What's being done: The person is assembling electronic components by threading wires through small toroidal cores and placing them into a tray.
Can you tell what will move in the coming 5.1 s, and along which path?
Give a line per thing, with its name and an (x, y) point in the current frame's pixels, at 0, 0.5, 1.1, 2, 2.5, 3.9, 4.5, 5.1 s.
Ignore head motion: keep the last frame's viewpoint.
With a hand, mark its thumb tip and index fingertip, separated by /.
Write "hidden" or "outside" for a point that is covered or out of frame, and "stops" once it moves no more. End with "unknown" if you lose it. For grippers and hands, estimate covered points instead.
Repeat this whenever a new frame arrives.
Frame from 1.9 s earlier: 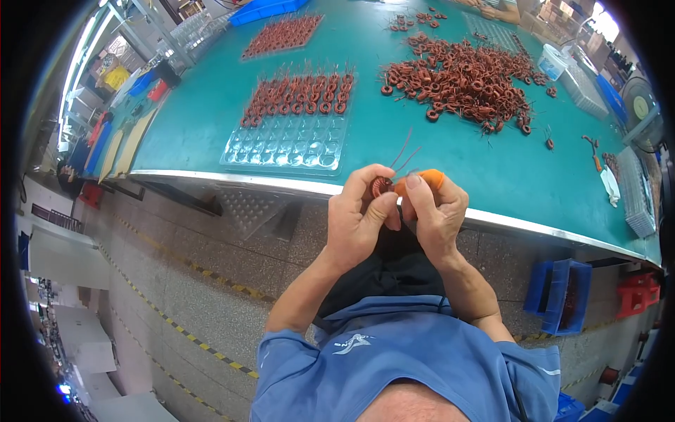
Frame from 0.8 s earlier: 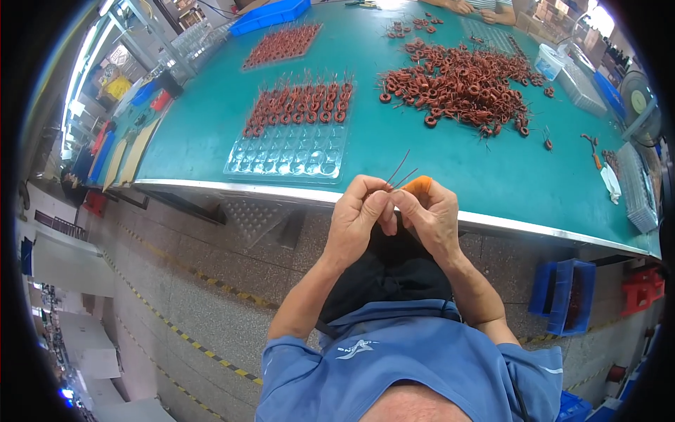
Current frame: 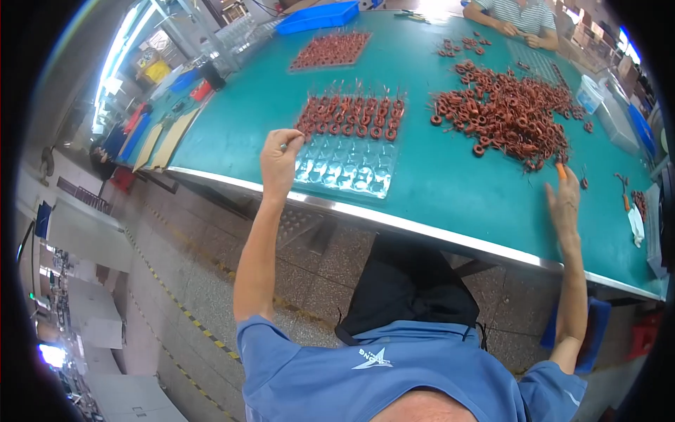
copper-wound toroidal coil: hidden hidden (535, 152) (497, 183) hidden (429, 204) (427, 211) (425, 224)
left hand: (300, 138)/(300, 135) (307, 132)/(307, 133) outside (488, 206)/(481, 164) (466, 220)/(475, 220) (441, 210)/(442, 197) (436, 208)/(442, 209) (428, 218)/(439, 220)
right hand: (550, 183)/(562, 168) (532, 159)/(544, 146) (529, 151)/(536, 156) (530, 152)/(525, 144) (476, 200)/(473, 198) (475, 193)/(456, 202) (457, 193)/(450, 201) (453, 210)/(445, 205)

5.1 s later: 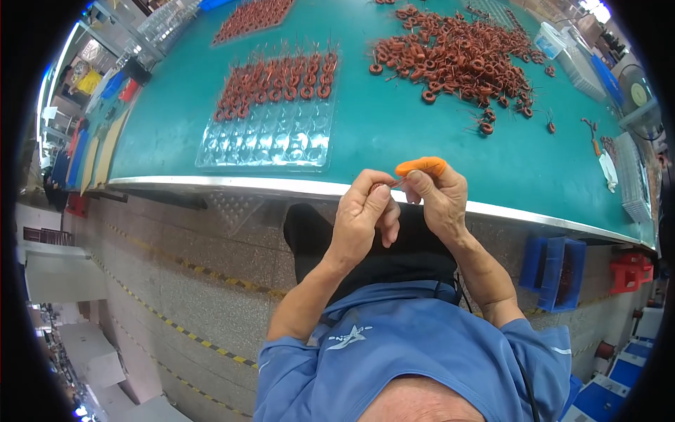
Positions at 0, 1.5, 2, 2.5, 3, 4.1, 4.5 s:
copper-wound toroidal coil: (380, 190) (382, 189) (380, 190) (317, 175) (249, 109) (257, 111) (257, 111)
copper-wound toroidal coil: (486, 129) (486, 129) (486, 129) (484, 121) (482, 114) (407, 173) (402, 176)
left hand: (382, 183)/(395, 184) (383, 191)/(390, 169) (380, 182)/(394, 182) (315, 169)/(324, 166) (250, 105)/(249, 103) (407, 155)/(417, 165) (407, 159)/(412, 158)
right hand: (411, 171)/(400, 165) (405, 175)/(398, 169) (423, 157)/(397, 168) (463, 129)/(466, 113) (478, 114)/(480, 110) (433, 141)/(438, 113) (425, 148)/(424, 146)

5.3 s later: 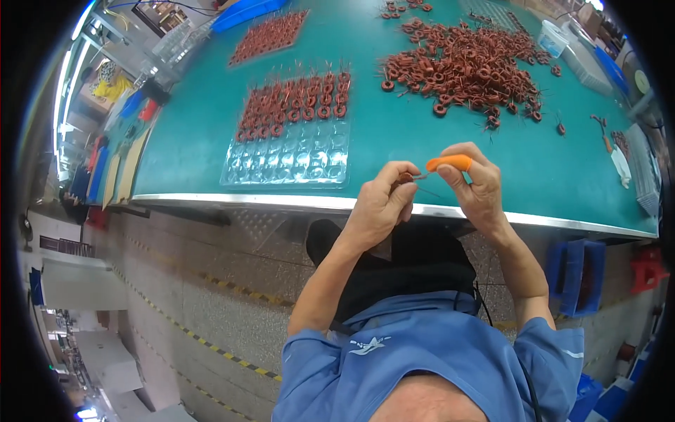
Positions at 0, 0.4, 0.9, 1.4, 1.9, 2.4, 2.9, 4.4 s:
copper-wound toroidal coil: (405, 178) (410, 178) (408, 178) (406, 182) (411, 192) (416, 201) (415, 204) (403, 187)
left hand: (414, 183)/(417, 176) (407, 171)/(414, 170) (417, 183)/(420, 160) (413, 183)/(416, 165) (407, 180)/(422, 190) (423, 196)/(428, 184) (420, 196)/(426, 190) (401, 206)/(413, 185)
right hand: (436, 171)/(437, 164) (451, 151)/(428, 161) (442, 180)/(425, 173) (439, 181)/(427, 182) (446, 168)/(442, 145) (457, 161)/(444, 154) (455, 176)/(442, 173) (426, 177)/(416, 184)

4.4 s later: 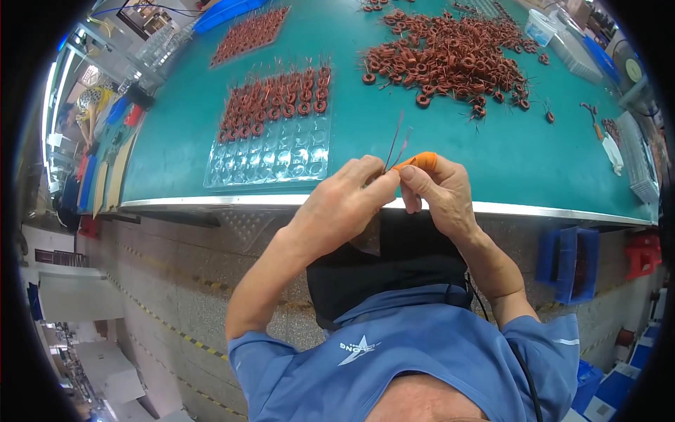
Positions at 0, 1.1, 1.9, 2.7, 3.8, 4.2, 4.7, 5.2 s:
copper-wound toroidal coil: (380, 177) (365, 181) (350, 187) (262, 126) (270, 126) stops
copper-wound toroidal coil: (423, 100) (423, 100) (423, 100) (426, 90) (391, 115) (375, 128) (382, 124) (390, 120)
left hand: (382, 197)/(393, 175) (369, 191)/(368, 171) (356, 183)/(360, 172) (258, 120)/(257, 120) (383, 109)/(391, 116) (364, 114)/(379, 120) (390, 126)/(374, 116) (399, 132)/(386, 114)
right hand: (406, 166)/(396, 174) (391, 159)/(383, 170) (387, 153)/(379, 147) (420, 107)/(424, 102) (384, 96)/(383, 90) (386, 98)/(385, 74) (394, 108)/(386, 115) (398, 97)/(400, 105)

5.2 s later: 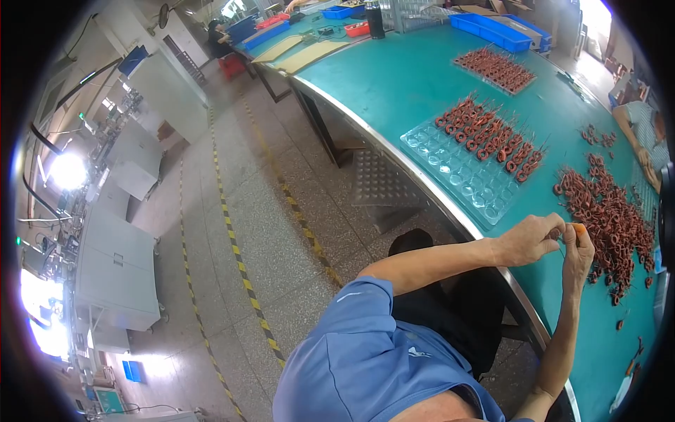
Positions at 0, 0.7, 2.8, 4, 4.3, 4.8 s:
copper-wound toroidal coil: (555, 233) (554, 222) (552, 213) (547, 211) (559, 224) (547, 229)
left hand: (556, 246)/(560, 228) (555, 231)/(560, 221) (554, 218)/(555, 217) (550, 219)/(550, 210) (555, 229)/(557, 217) (529, 237)/(547, 232)
right hand: (570, 225)/(564, 230) (572, 230)/(573, 232) (568, 226)/(557, 220) (586, 224)/(571, 226) (569, 227)/(558, 233) (554, 231)/(549, 237)

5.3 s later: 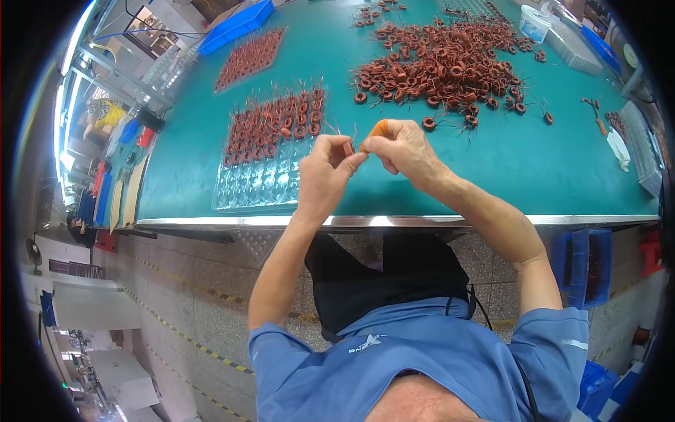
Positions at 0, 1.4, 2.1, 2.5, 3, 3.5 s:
copper-wound toroidal coil: (348, 150) (356, 160) (331, 172) (340, 173) (238, 159) (282, 147)
copper-wound toroidal coil: (428, 123) (428, 123) (428, 123) (428, 123) (428, 123) (403, 120)
left hand: (360, 154)/(348, 143) (360, 153)/(365, 150) (334, 155)/(350, 155) (345, 156)/(357, 156) (248, 149)/(247, 146) (283, 142)/(284, 139)
right hand: (366, 142)/(371, 150) (373, 127)/(367, 138) (368, 134)/(352, 138) (365, 129)/(354, 141) (379, 114)/(367, 131) (388, 112)/(387, 108)

